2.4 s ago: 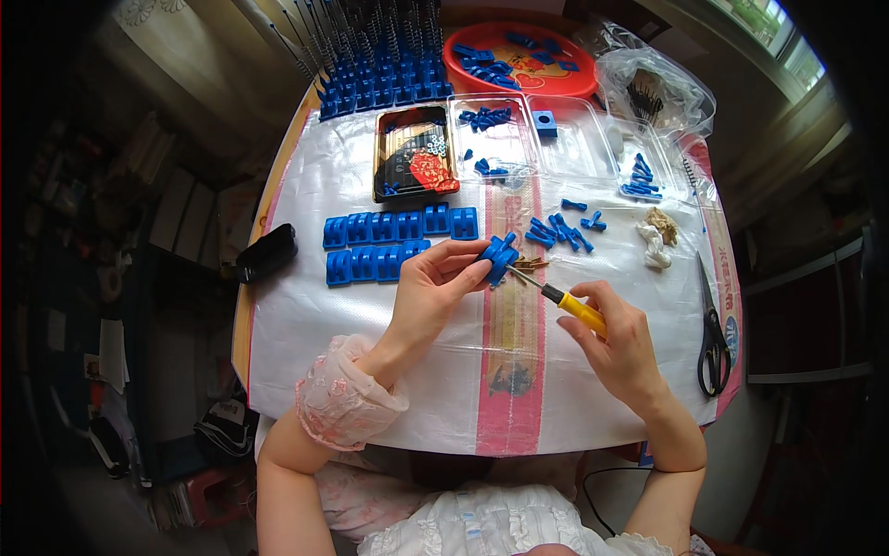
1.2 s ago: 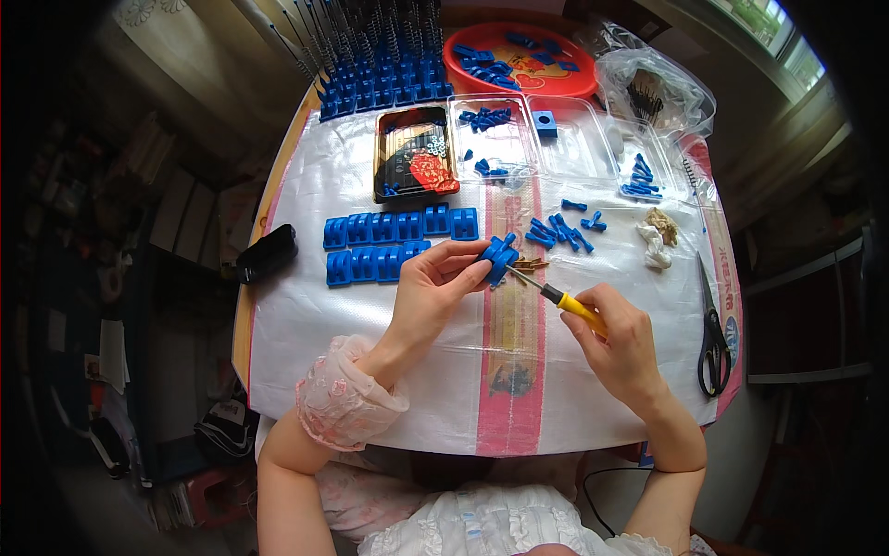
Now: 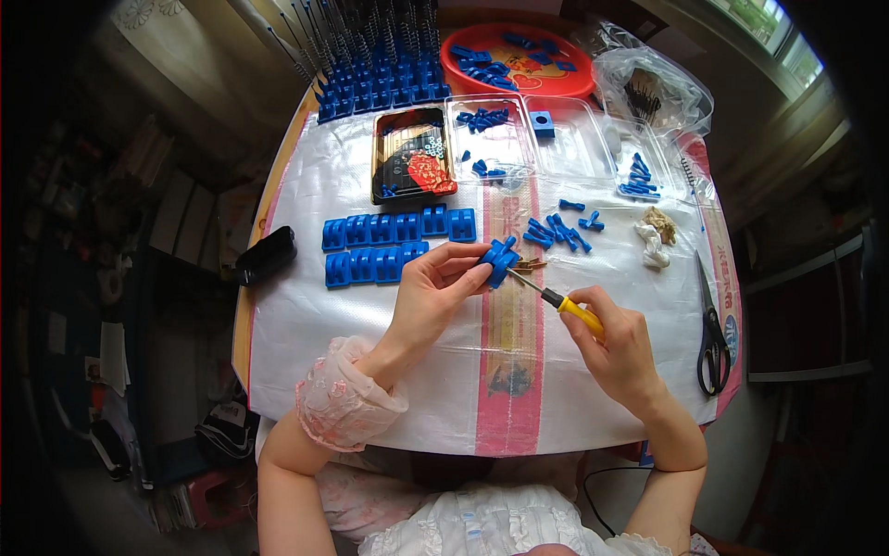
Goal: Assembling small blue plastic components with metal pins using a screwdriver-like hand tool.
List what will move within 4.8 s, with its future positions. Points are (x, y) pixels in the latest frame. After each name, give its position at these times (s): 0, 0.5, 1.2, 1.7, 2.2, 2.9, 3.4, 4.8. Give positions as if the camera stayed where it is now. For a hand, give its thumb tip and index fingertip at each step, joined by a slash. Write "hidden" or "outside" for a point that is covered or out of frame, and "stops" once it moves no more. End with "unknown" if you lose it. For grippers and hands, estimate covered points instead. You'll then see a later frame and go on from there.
yellow-handled screwdriver: (564, 303) (565, 301) (566, 303) (568, 306) (568, 307) (569, 307) (567, 304) (744, 434)

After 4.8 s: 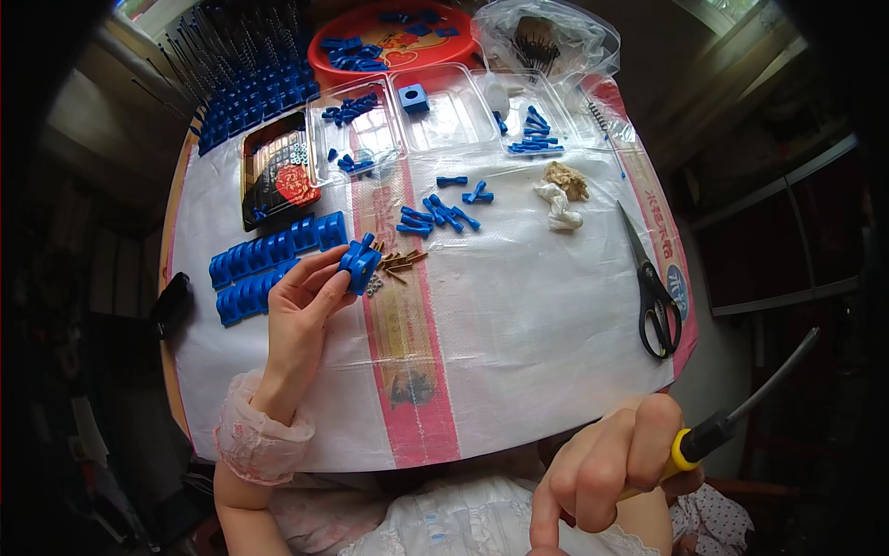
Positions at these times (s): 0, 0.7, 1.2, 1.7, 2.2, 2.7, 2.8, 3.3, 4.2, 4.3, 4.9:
yellow-handled screwdriver: (686, 448) (679, 460) (677, 467) (670, 468) (678, 480) (512, 272) (495, 264) (460, 292) (452, 288) stops
right hand: (706, 480)/(633, 493) (697, 493)/(633, 499) (701, 493)/(635, 507) (696, 500)/(633, 509) (721, 494)/(652, 505) (502, 294)/(511, 289) (493, 280)/(506, 271) (485, 298)/(482, 273) (376, 102)/(357, 100) (377, 101)/(355, 99) (374, 107)/(353, 106)

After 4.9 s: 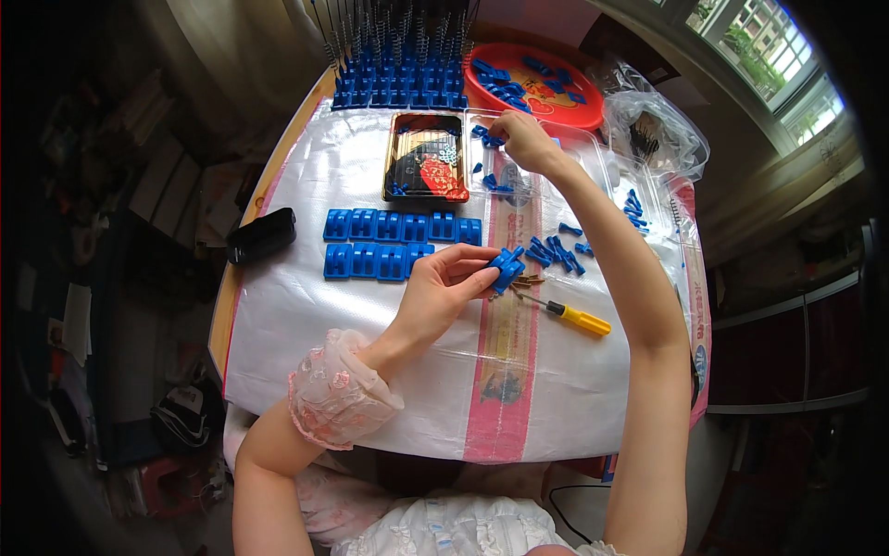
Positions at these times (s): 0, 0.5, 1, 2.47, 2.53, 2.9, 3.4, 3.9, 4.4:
handful of small blue plastic pegs: (495, 139) (499, 138) (491, 135) (495, 185) stops
right hand: (510, 141)/(492, 132) (511, 127)/(492, 124) (502, 132)/(481, 127) (518, 155)/(496, 153) (516, 164)/(493, 163) (541, 120)/(526, 118) (552, 134)/(540, 130) (588, 313)/(591, 297) (587, 298)/(589, 283)

